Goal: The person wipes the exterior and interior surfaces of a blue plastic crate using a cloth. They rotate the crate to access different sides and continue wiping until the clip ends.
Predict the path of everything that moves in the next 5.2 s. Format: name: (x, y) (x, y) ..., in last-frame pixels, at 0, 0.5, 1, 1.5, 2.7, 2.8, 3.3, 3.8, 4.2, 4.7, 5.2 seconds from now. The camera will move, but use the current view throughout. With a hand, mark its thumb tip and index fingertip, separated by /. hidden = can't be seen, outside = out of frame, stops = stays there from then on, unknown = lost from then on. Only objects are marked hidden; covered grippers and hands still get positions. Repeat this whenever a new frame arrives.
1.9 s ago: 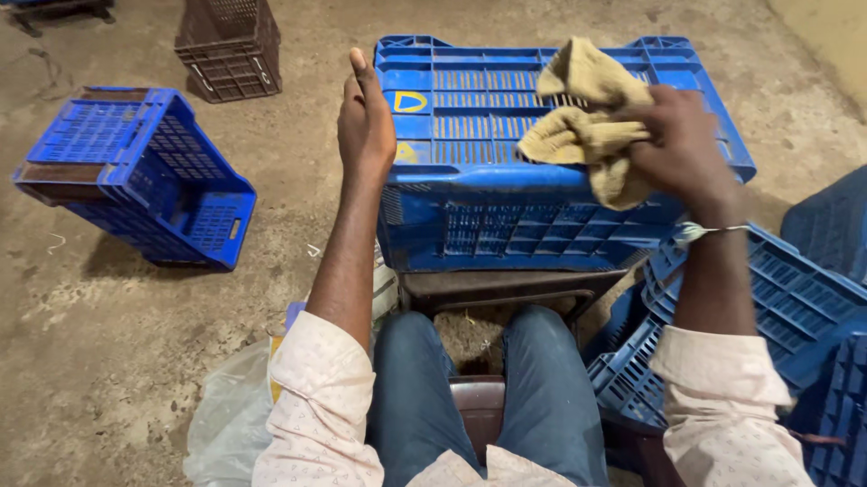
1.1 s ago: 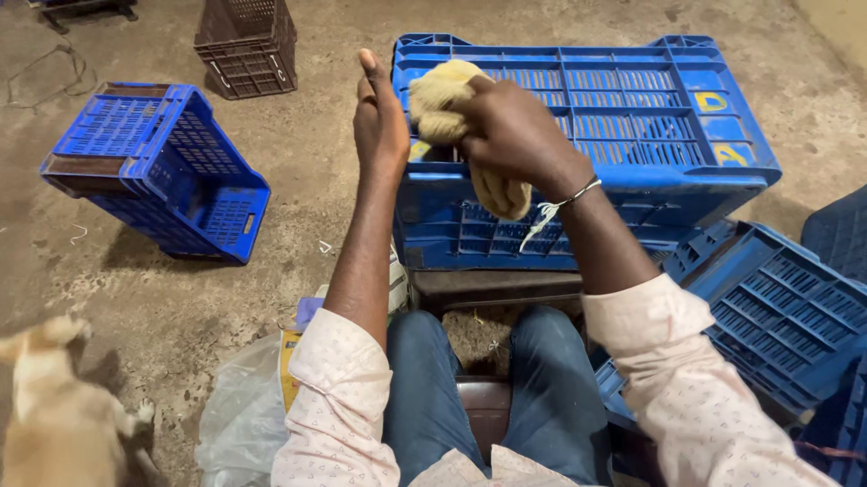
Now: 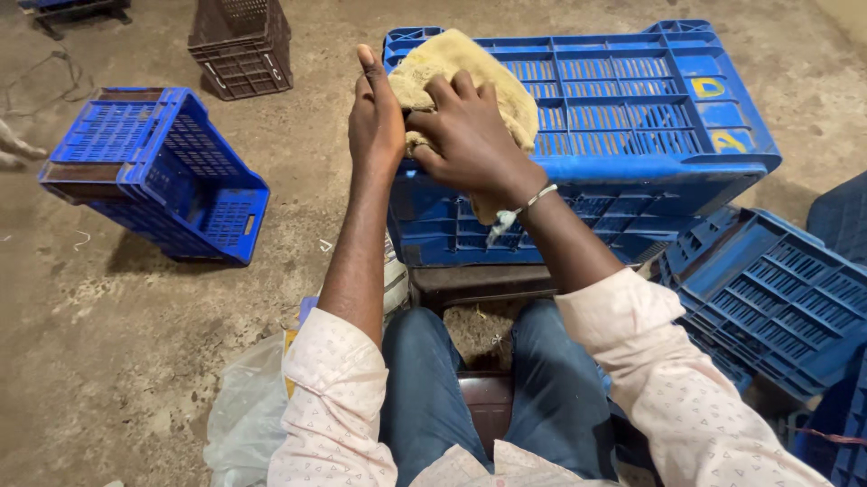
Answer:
blue plastic crate with yellow letters: (572, 143) (568, 144) (569, 142) (564, 143) (562, 150) (560, 148) (548, 147) (540, 150) (537, 155) (540, 153) (546, 154)
beige wiping cloth: (461, 97) (532, 112) (507, 94) (663, 94) (575, 108) (517, 106) (700, 86) (693, 65) (697, 91) (669, 44) (664, 69)
left hand: (368, 56)/(372, 64) (365, 53)/(370, 64) (383, 58)/(382, 72) (391, 63)/(381, 70) (411, 69)/(371, 81) (409, 67)/(370, 80) (414, 62)/(375, 78) (448, 99)/(370, 78) (447, 113)/(434, 56) (490, 131)/(469, 95) (498, 126)/(461, 88)
right hand: (426, 155)/(417, 129) (555, 113)/(551, 83) (486, 141)/(473, 113) (665, 140)/(625, 118) (519, 157)/(514, 122) (480, 157)/(467, 124) (714, 120)/(705, 93) (735, 77)/(727, 57) (700, 120)/(716, 100) (645, 55)/(670, 26) (668, 86)/(689, 73)

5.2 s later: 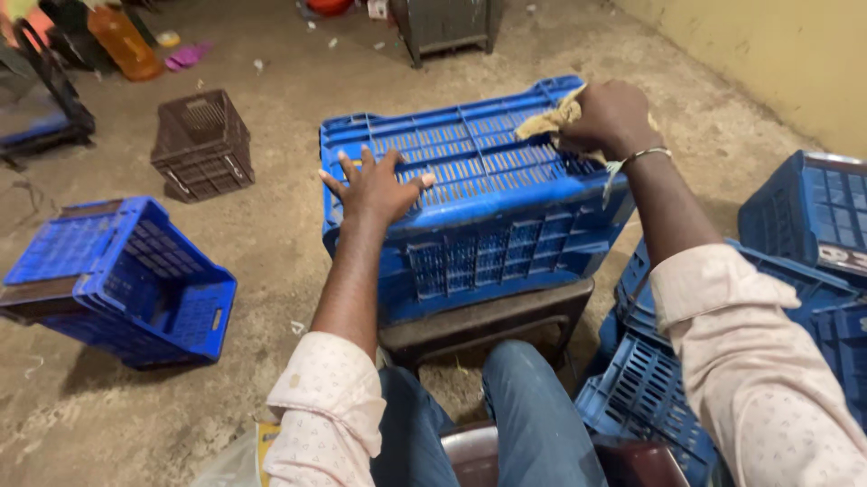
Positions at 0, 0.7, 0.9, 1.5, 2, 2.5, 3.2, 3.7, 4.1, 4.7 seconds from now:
beige wiping cloth: (564, 116) (598, 137) (576, 122) (580, 134) (567, 107) (594, 133) (579, 92) (490, 95) (493, 101) (545, 93)
left hand: (430, 179)/(394, 152) (432, 179)/(394, 153) (432, 184)/(396, 156) (430, 181)/(394, 155) (435, 182)/(394, 150) (436, 181)/(398, 153) (437, 180)/(394, 151) (432, 180)/(364, 125) (432, 183)/(369, 131) (431, 175)/(363, 126)
right hand: (569, 129)/(585, 117) (579, 156)/(589, 150) (573, 134)/(575, 113) (578, 145)/(592, 136) (563, 128)/(567, 108) (560, 156)/(556, 129) (576, 112)/(578, 88) (459, 108)/(467, 89) (459, 111)/(461, 94) (519, 86)/(537, 76)

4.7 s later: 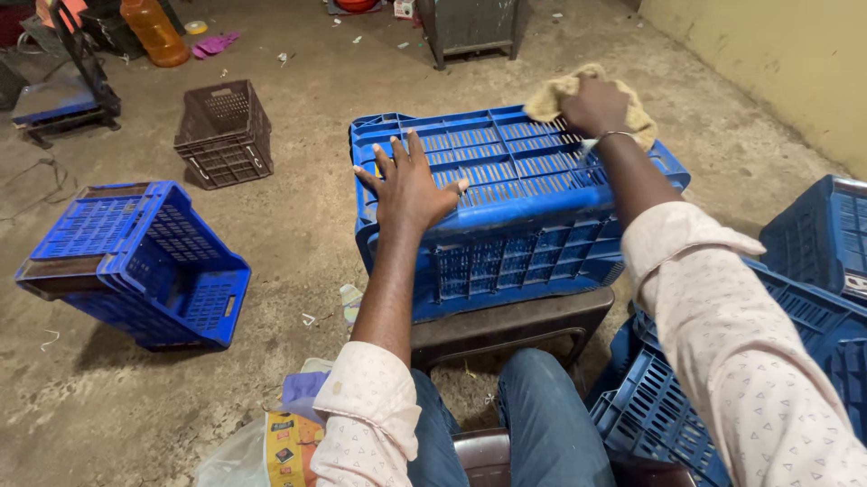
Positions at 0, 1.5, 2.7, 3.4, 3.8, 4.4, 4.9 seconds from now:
blue plastic crate with yellow letters: (509, 206) (518, 204) (514, 201) (522, 204) (530, 200) (511, 202) (510, 214)
beige wiping cloth: (583, 103) (453, 125) (537, 105) (507, 99) (381, 134) (584, 102) (569, 107)
left hand: (467, 180)/(402, 129) (422, 130)/(372, 122) (443, 171)/(398, 153) (440, 183)/(403, 160) (434, 188)/(409, 169) (433, 178)/(402, 158) (431, 155)/(402, 161)
right hand: (557, 95)/(575, 86) (468, 112)/(487, 112) (551, 124)/(540, 100) (487, 103)/(485, 88) (371, 150)/(353, 133) (616, 110)/(603, 89) (594, 49)/(579, 62)

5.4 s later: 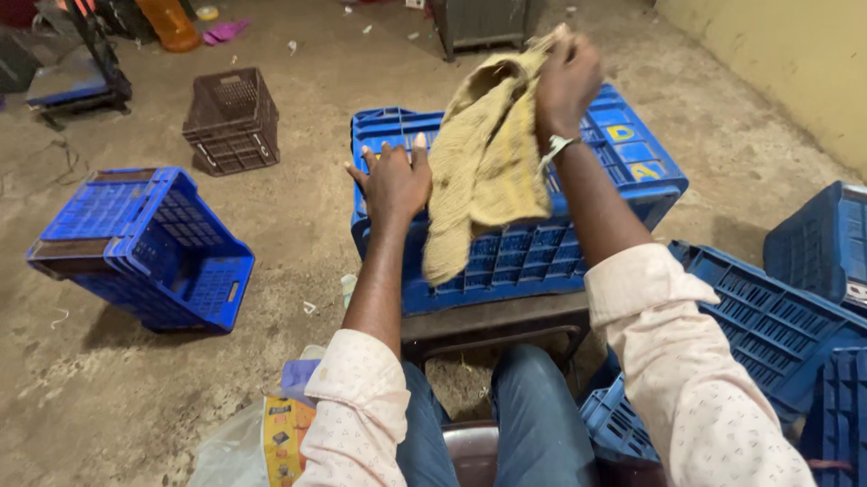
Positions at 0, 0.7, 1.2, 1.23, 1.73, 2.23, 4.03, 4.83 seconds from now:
blue plastic crate with yellow letters: (509, 200) (513, 200) (512, 198) (513, 198) (509, 200) (518, 195) (495, 202) (490, 236)
beige wiping cloth: (488, 152) (520, 192) (455, 217) (447, 217) (629, 187) (430, 234) (571, 58) (663, 249)
left hand: (417, 150)/(401, 157) (426, 136)/(408, 153) (424, 136)/(415, 156) (423, 135)/(416, 156) (428, 136)/(417, 158) (418, 137)/(405, 155) (556, 410)/(518, 346) (459, 394)/(473, 386)
right hand: (550, 32)/(546, 49) (530, 187)/(523, 168) (462, 206)/(457, 189) (452, 213)/(448, 192) (628, 205)/(638, 170) (425, 282)/(417, 272) (499, 78)/(505, 58) (681, 246)/(667, 211)

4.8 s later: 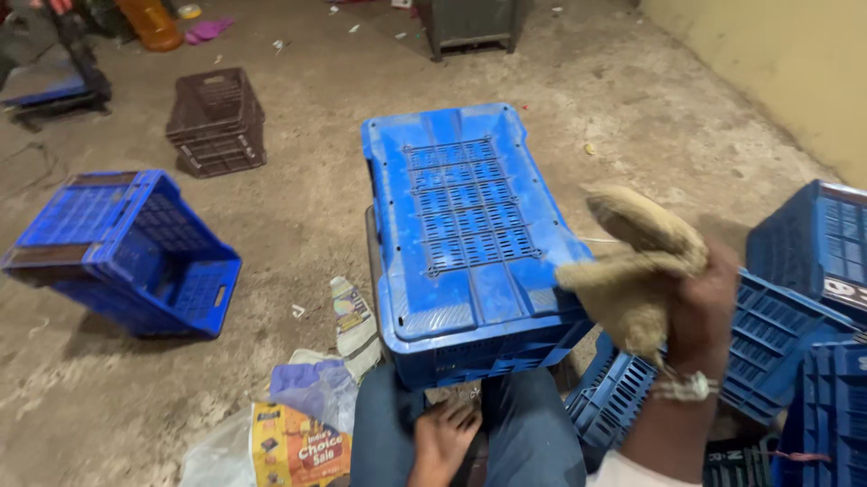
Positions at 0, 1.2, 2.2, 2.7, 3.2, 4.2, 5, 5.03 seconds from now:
blue plastic crate with yellow letters: (474, 243) (487, 164) (463, 169) (488, 175) (474, 160) (480, 171) (474, 183) (473, 184)
beige wiping cloth: (637, 264) (354, 92) (349, 195) (358, 129) (480, 223) (592, 244) (631, 77) (624, 59)
left hand: (443, 402)/(456, 394) (394, 269)/(464, 242) (383, 270)/(435, 234) (391, 268)/(452, 241) (374, 269)/(449, 236) (380, 286)/(461, 241) (368, 293)/(453, 245) (368, 293)/(453, 246)
right hand: (653, 262)/(640, 226) (362, 147)/(362, 80) (342, 261)/(361, 200) (340, 200)/(385, 122) (513, 256)/(534, 209) (574, 288)/(576, 247) (610, 143)/(618, 84) (608, 125)/(617, 58)

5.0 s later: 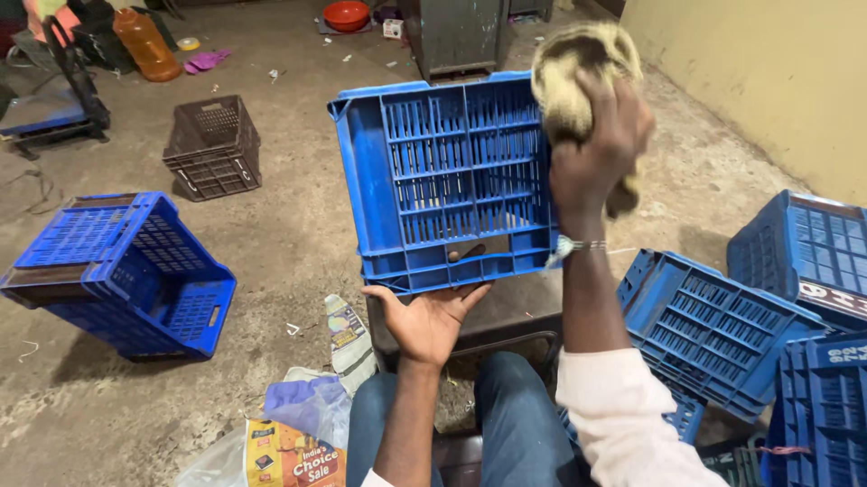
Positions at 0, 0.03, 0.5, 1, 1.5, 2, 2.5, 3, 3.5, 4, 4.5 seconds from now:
beige wiping cloth: (585, 84) (579, 69) (570, 193) (559, 143) (552, 248) (482, 237) (411, 145) (428, 140) (440, 232) (523, 87) (489, 196)
left hand: (358, 286)/(436, 240) (358, 286)/(436, 240) (358, 281)/(438, 237) (352, 282)/(432, 238) (361, 288)/(437, 246) (357, 290)/(438, 250) (358, 291)/(445, 268) (357, 289)/(431, 243) (364, 292)/(423, 256) (356, 287)/(433, 238) (357, 279)/(432, 235)
right hand: (572, 142)/(574, 90) (569, 126)/(572, 69) (559, 234)/(564, 193) (551, 195)/(558, 151) (521, 276)/(545, 247) (484, 262)/(485, 232) (380, 202)/(377, 165) (427, 197)/(421, 154) (423, 266)/(417, 227) (481, 131)/(510, 99) (469, 244)/(481, 202)

